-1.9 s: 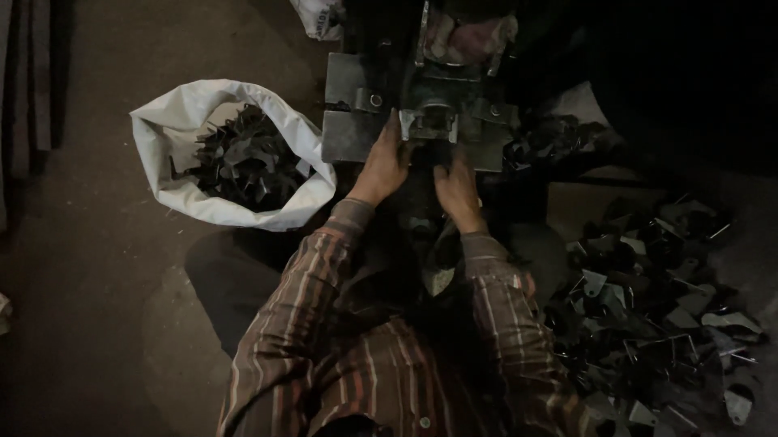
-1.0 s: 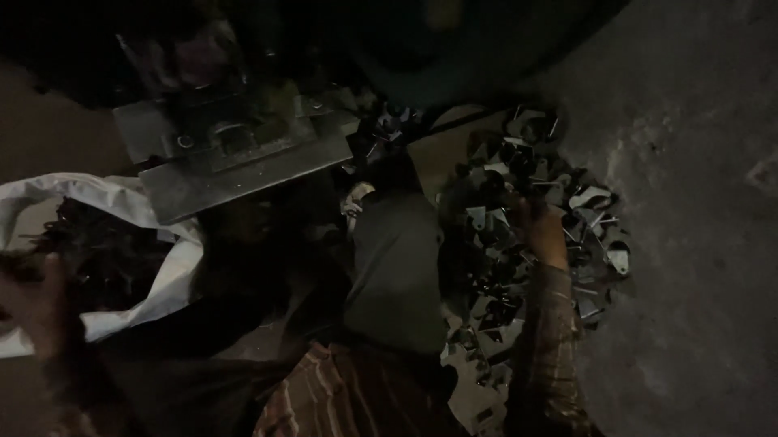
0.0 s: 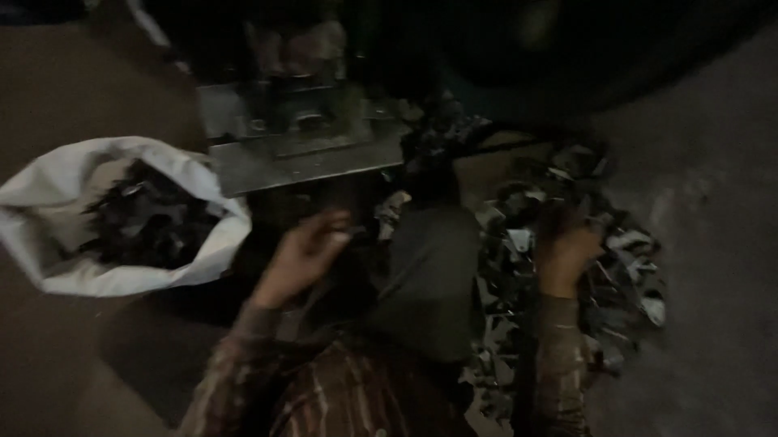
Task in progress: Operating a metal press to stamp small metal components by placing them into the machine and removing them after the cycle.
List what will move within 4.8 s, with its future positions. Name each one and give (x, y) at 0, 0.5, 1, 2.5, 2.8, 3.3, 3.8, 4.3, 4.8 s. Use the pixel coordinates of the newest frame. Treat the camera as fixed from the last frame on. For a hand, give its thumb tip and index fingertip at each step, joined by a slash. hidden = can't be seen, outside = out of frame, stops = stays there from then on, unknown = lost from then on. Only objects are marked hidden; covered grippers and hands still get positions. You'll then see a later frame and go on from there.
bent metal bracket: (569, 218) (328, 135) (333, 131) hidden hidden hidden hidden hidden hidden
bent metal bracket: hidden hidden hidden (576, 243) (599, 209) (434, 183) (342, 187) (336, 131) (296, 158)
left hand: (342, 238)/(340, 212) (309, 166)/(293, 132) (315, 154)/(296, 128) (270, 213)/(264, 195) (285, 220)/(280, 202) (395, 222)/(389, 196) (324, 201)/(318, 183) (322, 154)/(298, 122) (269, 164)/(263, 154)
right hand: (551, 211)/(553, 220) (354, 162)/(366, 142) (351, 159)/(364, 131) (584, 243)/(575, 252) (610, 218)/(599, 227) (424, 218)/(426, 218) (354, 229)/(357, 214) (357, 166)/(371, 137) (387, 170)/(397, 147)

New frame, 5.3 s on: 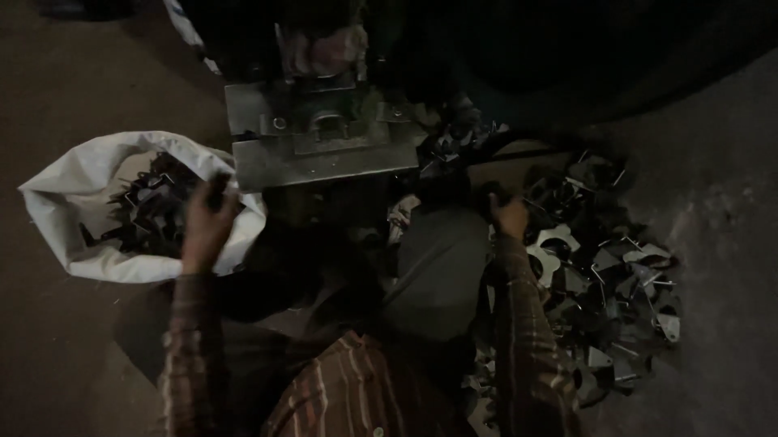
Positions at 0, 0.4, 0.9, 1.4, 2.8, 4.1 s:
bent metal bracket: (498, 191) (528, 174) (449, 175) (322, 144) hidden hidden
bent metal bracket: (543, 262) (543, 262) (543, 262) (543, 262) (548, 224) (327, 137)
left hand: (235, 194)/(225, 175) (351, 215)/(352, 191) (325, 225)/(323, 192) (308, 164)/(287, 141) (327, 224)/(326, 202) (309, 154)/(282, 130)
right hand: (492, 195)/(517, 188) (529, 180)/(538, 166) (460, 189)/(457, 174) (359, 163)/(361, 152) (554, 234)/(557, 233) (349, 160)/(359, 145)

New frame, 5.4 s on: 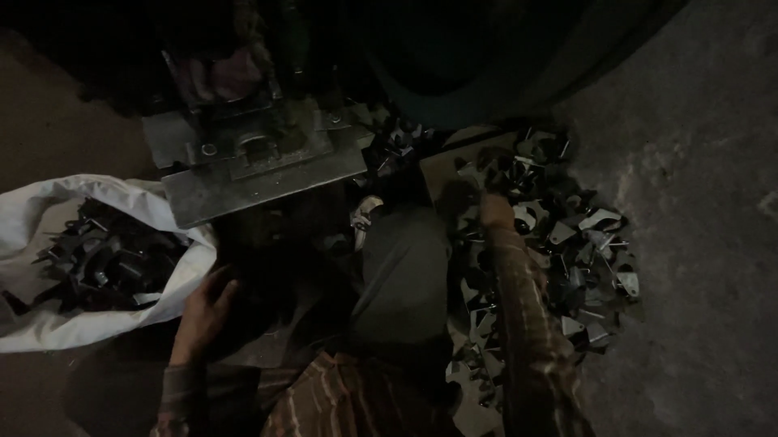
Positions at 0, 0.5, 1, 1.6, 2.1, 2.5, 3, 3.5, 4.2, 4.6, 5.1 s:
bent metal bracket: (496, 182) (449, 171) (283, 194) (263, 143) (74, 238) hidden hidden hidden hidden hidden hidden
bent metal bracket: hidden hidden hidden hidden hidden (471, 179) (478, 176) (306, 198) (258, 143) (227, 181) hidden
bent metal bracket: hidden hidden hidden hidden hidden hidden hidden (422, 187) (422, 187) (422, 187) (448, 174)
left hand: (233, 282)/(226, 264) (271, 258)/(281, 247) (267, 202)/(263, 192) (246, 172)/(210, 137) (71, 245)/(52, 228) (176, 244)/(168, 226) (253, 246)/(254, 228) (286, 229)/(292, 225) (246, 169)/(208, 141) (196, 190)/(185, 174) (174, 234)/(166, 225)
right hand: (484, 204)/(487, 205) (454, 194)/(452, 186) (306, 206)/(318, 188) (289, 173)/(303, 149) (441, 176)/(450, 164) (459, 177)/(454, 176) (489, 189)/(487, 174) (300, 248)/(297, 231) (286, 174)/(303, 145) (312, 169)/(320, 145) (440, 178)/(436, 182)

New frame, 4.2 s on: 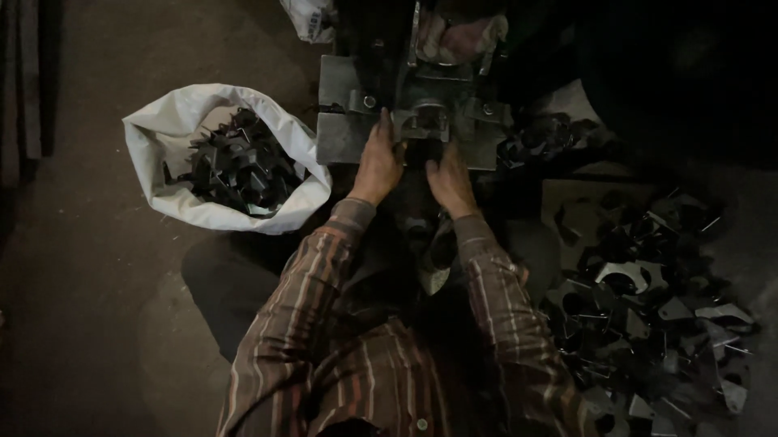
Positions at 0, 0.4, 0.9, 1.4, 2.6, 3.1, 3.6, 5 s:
bent metal bracket: (421, 123) (376, 148) hidden hidden hidden hidden hidden hidden
bent metal bracket: (574, 221) (574, 221) (586, 220) (427, 173) (323, 159) hidden hidden hidden
bent metal bracket: (622, 274) (622, 274) (622, 274) (622, 274) (622, 274) (622, 274) (650, 270) (410, 138)
left hand: (402, 144)/(382, 106) (349, 147)/(343, 128) (316, 179)/(311, 168) (420, 201)/(417, 161) (300, 160)/(304, 147) (330, 216)/(326, 199) (357, 233)/(350, 214) (390, 143)/(381, 121)
right hand: (429, 161)/(454, 138) (466, 167)/(478, 146) (572, 220)/(562, 221) (440, 185)/(441, 163) (464, 222)/(457, 200) (617, 294)/(621, 297) (629, 274)/(632, 274) (425, 170)/(446, 150)

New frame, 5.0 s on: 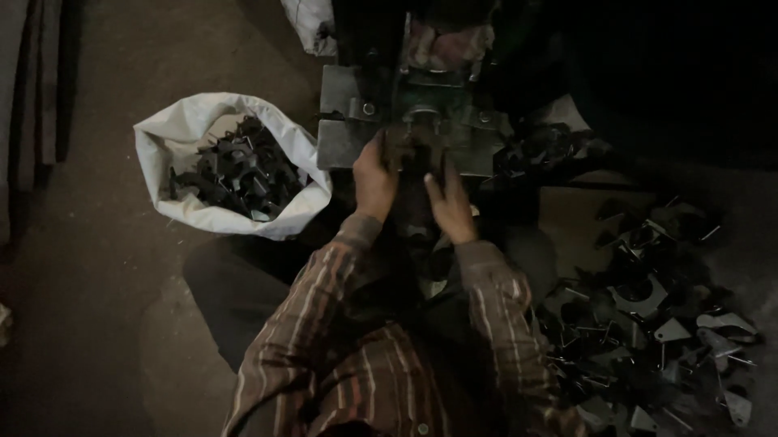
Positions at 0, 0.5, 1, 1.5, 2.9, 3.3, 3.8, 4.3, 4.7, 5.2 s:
bent metal bracket: (413, 146) (415, 131) (292, 160) hidden hidden hidden hidden hidden hidden hidden
bent metal bracket: (639, 299) (639, 299) (639, 299) (692, 299) (422, 141) (315, 140) hidden hidden hidden hidden
bent metal bracket: hidden hidden hidden hidden hidden hidden hidden hidden (700, 242) (438, 173)
left hand: (394, 150)/(385, 129) (399, 145)/(382, 112) (274, 170)/(271, 158) (322, 193)/(316, 171) (402, 155)/(388, 124) (306, 159)/(308, 153) (349, 202)/(347, 180) (363, 228)/(360, 208) (386, 227)/(386, 207) (422, 195)/(409, 163)
right hand: (428, 177)/(449, 157) (434, 160)/(449, 135) (496, 245)/(497, 229) (664, 294)/(691, 298) (433, 177)/(447, 155) (512, 239)/(524, 212) (595, 307)/(599, 292) (617, 318)/(617, 310) (669, 254)/(689, 257) (447, 190)/(477, 170)

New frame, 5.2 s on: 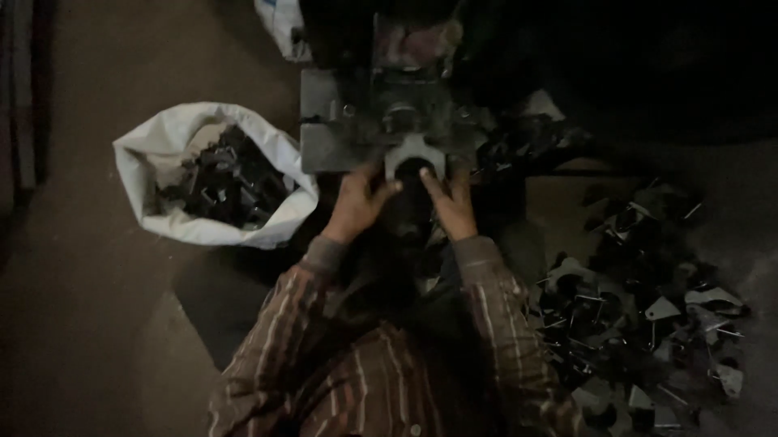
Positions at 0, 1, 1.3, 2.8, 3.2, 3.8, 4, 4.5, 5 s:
bent metal bracket: (415, 158) (303, 138) hidden hidden hidden hidden hidden hidden hidden
bent metal bracket: hidden hidden (577, 298) (379, 137) (246, 146) hidden hidden hidden hidden
bent metal bracket: hidden hidden hidden hidden hidden (557, 208) (427, 172) (370, 141) (381, 134)
left hand: (399, 182)/(384, 150) (281, 162)/(275, 144) (232, 173)/(216, 162) (365, 150)/(349, 133) (229, 171)/(212, 152) (395, 216)/(395, 181) (413, 213)/(406, 172) (345, 158)/(338, 135) (359, 150)/(346, 123)
right hand: (425, 175)/(453, 153) (511, 233)/(518, 212) (550, 319)/(561, 311) (393, 173)/(410, 150) (505, 231)/(516, 212) (567, 223)/(571, 207) (477, 192)/(474, 179) (404, 169)/(410, 157) (399, 159)/(412, 136)

